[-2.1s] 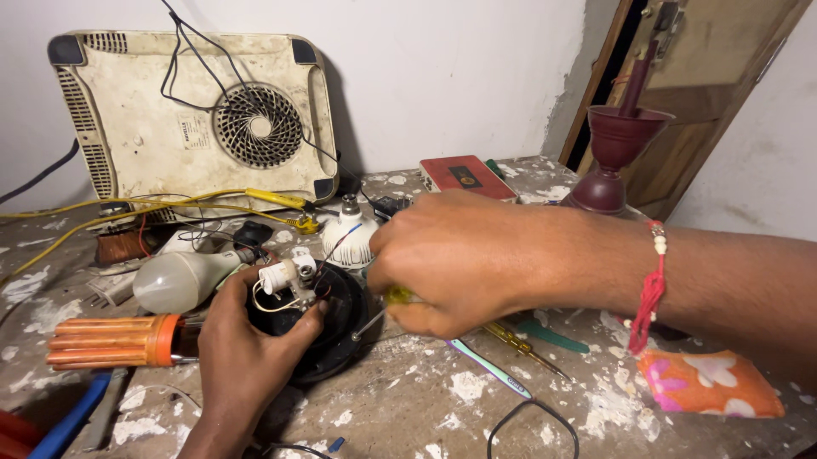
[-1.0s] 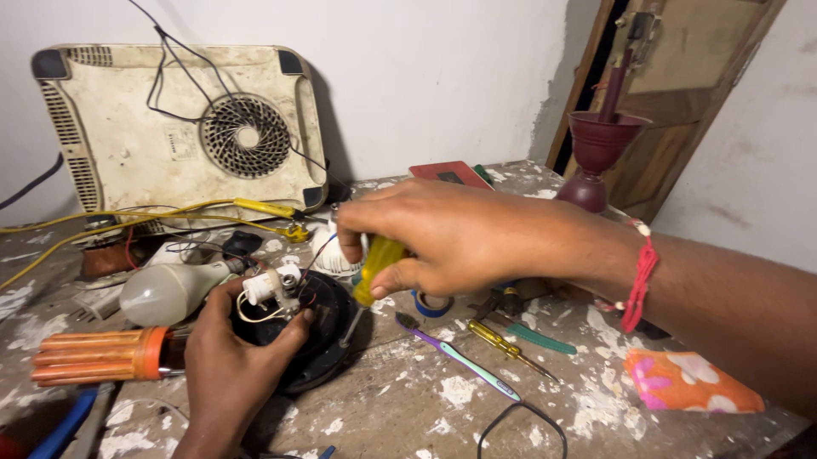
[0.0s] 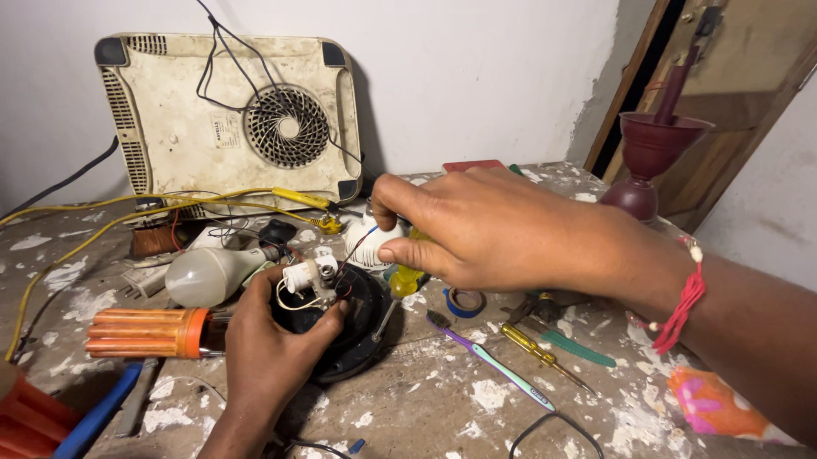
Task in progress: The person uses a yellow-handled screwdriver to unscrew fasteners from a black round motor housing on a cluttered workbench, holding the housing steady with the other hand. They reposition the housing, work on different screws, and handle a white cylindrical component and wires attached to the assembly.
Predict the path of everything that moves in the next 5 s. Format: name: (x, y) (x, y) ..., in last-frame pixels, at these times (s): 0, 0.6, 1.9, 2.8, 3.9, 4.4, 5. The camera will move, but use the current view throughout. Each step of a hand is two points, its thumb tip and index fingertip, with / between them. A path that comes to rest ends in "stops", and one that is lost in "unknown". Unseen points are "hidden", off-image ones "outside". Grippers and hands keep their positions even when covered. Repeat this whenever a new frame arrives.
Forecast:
yellow screwdriver with straight handle: (403, 282) (395, 286) (377, 261) (389, 264) (384, 275) (397, 282) (398, 277)
right hand: (380, 259)/(391, 220) (408, 294)/(368, 258) (359, 228)/(375, 189) (400, 228)/(410, 179) (384, 244)/(369, 212) (385, 255)/(387, 225) (395, 251)/(391, 207)

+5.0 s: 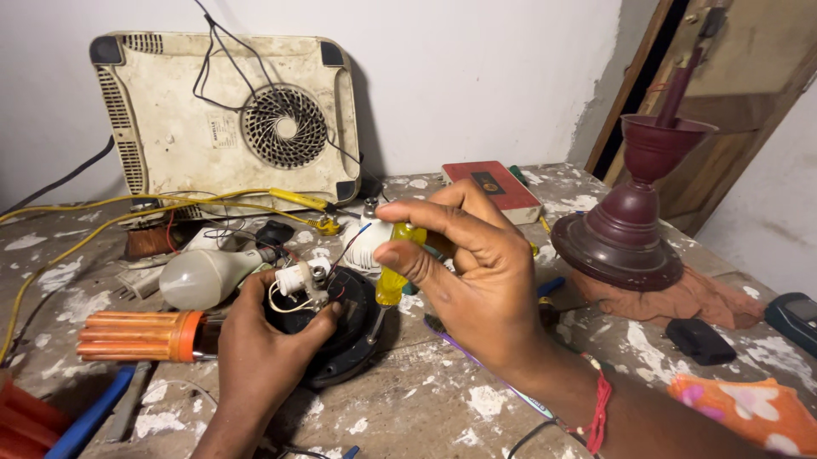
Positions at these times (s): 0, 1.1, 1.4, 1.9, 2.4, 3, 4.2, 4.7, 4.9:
yellow screwdriver with straight handle: (391, 286) (399, 275) (398, 274) (402, 269) (397, 270) (399, 269) (400, 276) (394, 277) (390, 280)
left hand: (334, 309)/(285, 283) (337, 307)/(289, 279) (339, 308)/(290, 280) (258, 283)/(273, 275) stops
right hand: (388, 258)/(384, 212) (418, 226)/(422, 194) (414, 226)/(413, 198) (428, 223)/(418, 195) (422, 227)/(416, 196) (424, 224)/(414, 194) (415, 230)/(405, 211) (407, 240)/(407, 206) (411, 238)/(398, 203)

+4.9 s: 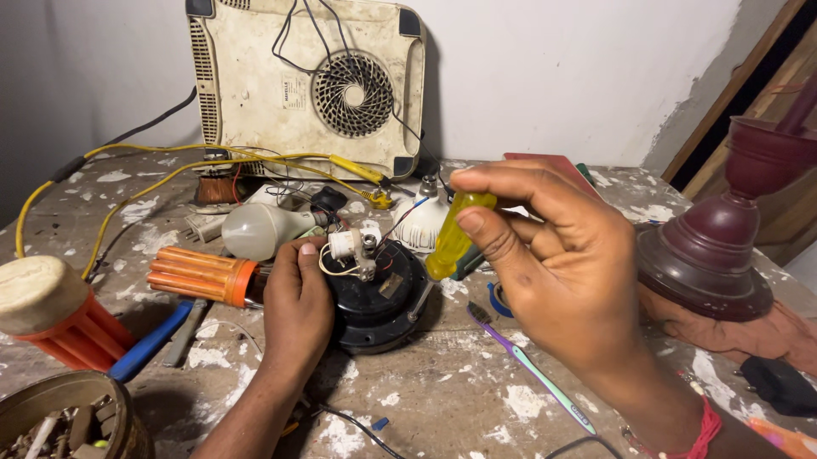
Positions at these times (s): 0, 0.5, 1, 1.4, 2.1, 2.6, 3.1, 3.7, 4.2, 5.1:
yellow screwdriver with straight handle: (443, 260) (446, 259) (448, 246) (442, 251) (457, 273) (420, 296) (448, 270) (436, 260) (422, 260) (435, 267)
left hand: (309, 246)/(322, 242) (309, 246)/(322, 242) (305, 247)/(317, 242) (299, 246)/(311, 241) (295, 249)/(305, 242) (300, 243)/(310, 237) (296, 247)/(304, 241) (296, 247)/(302, 241) (300, 245)/(306, 238) (293, 248)/(299, 241)
right hand: (473, 218)/(464, 178) (458, 217)/(455, 186) (472, 173)/(463, 163) (424, 206)/(465, 196) (486, 274)/(496, 261) (458, 291)/(470, 270) (472, 272)/(479, 248) (420, 250)/(477, 238) (425, 280)/(426, 240) (407, 252)/(459, 242)

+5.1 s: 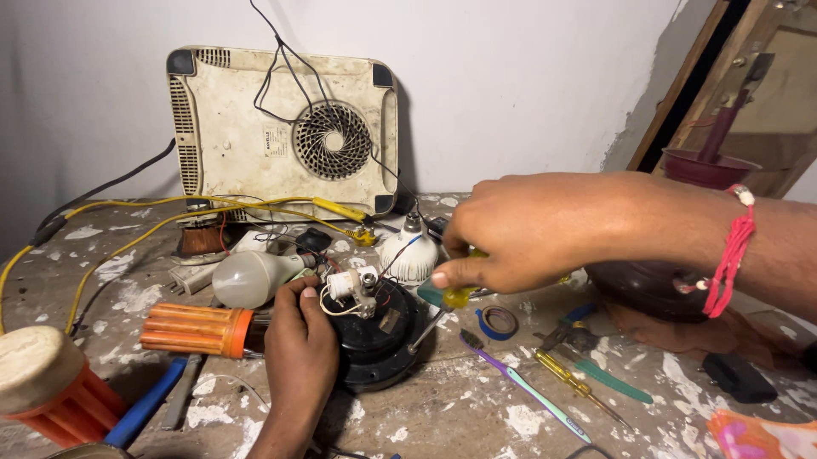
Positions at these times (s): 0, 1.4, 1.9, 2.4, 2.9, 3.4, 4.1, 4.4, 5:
yellow screwdriver with straight handle: (457, 296) (431, 339) (359, 348) (347, 315) (336, 315) (318, 396) (299, 393) (289, 391) (289, 391)
yellow screwdriver with contoured handle: (531, 282) (531, 282) (538, 281) (558, 274) (515, 281) (524, 268) (501, 258) (492, 258) (488, 260)
black round motor housing: (371, 334) (404, 327) (404, 327) (404, 327) (404, 327) (404, 327) (404, 327) (402, 320) (398, 321)
left hand: (308, 290)/(310, 282) (412, 309)/(421, 329) (364, 298)/(328, 342) (354, 304)/(321, 342) (345, 303)/(317, 321) (310, 301)/(288, 324) (344, 286)/(314, 282) (414, 319)/(339, 262) (395, 306)/(341, 275)
right hand: (435, 284)/(473, 272) (454, 354)/(434, 342) (566, 283)/(554, 261) (575, 278)/(570, 256) (533, 282)/(535, 255) (545, 262)/(542, 241) (525, 236)/(518, 198) (513, 238)/(508, 193) (504, 244)/(501, 196)

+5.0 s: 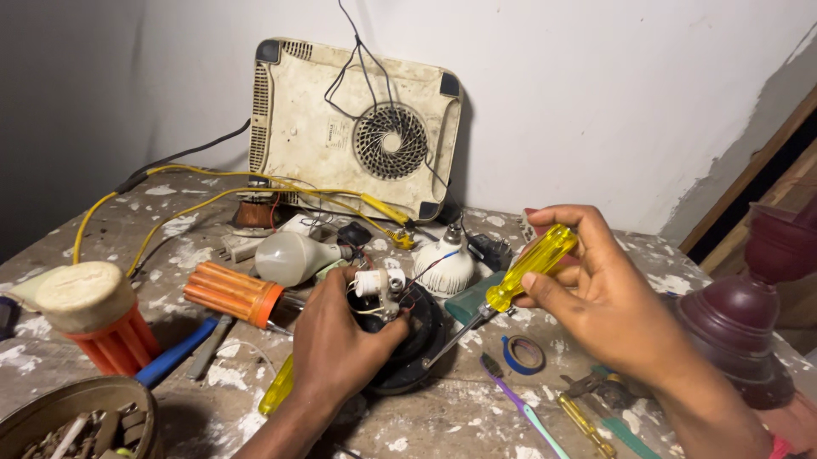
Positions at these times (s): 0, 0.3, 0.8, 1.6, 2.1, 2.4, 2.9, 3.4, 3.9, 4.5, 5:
yellow screwdriver with contoured handle: (506, 292) (507, 292) (495, 298) (488, 314) (497, 304) (489, 305) (474, 309) (480, 316) stops
right hand: (526, 278)/(532, 226) (524, 282)/(527, 224) (511, 288)/(515, 226) (489, 294)/(482, 225) (502, 282)/(518, 186) (488, 284)/(520, 201) (486, 294)/(488, 229) (480, 307)/(483, 244) (495, 287)/(504, 249) (496, 284)/(504, 247) (493, 290)/(499, 241)

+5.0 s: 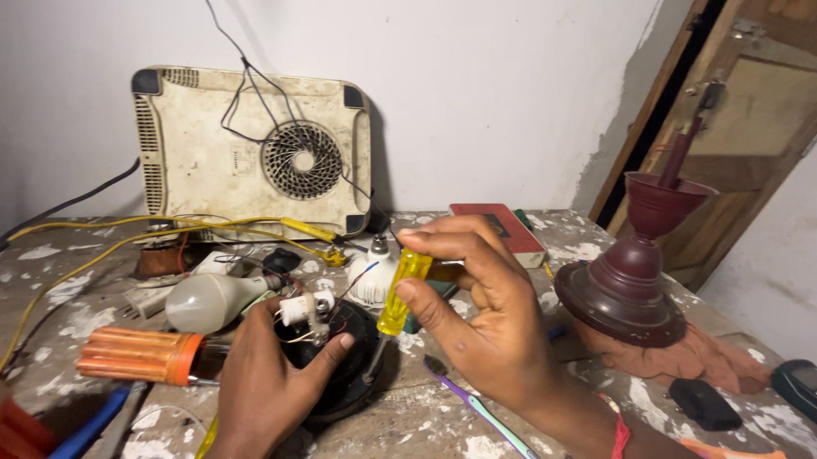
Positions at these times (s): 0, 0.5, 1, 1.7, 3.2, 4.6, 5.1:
yellow screwdriver with contoured handle: (393, 315) (390, 305) (393, 292) (386, 286) (387, 279) (384, 292) (393, 295)
black round motor housing: (338, 362) (321, 371) (320, 374) (323, 363) stops
left hand: (342, 338)/(278, 306) (286, 307)/(275, 310) (336, 324)/(272, 296) (279, 296)/(283, 306) stops
right hand: (409, 288)/(406, 242) (409, 287)/(402, 238) (415, 263)/(414, 230) (411, 241)/(401, 225) (404, 243)/(396, 207) (398, 247)/(398, 224) (402, 240)/(387, 200)

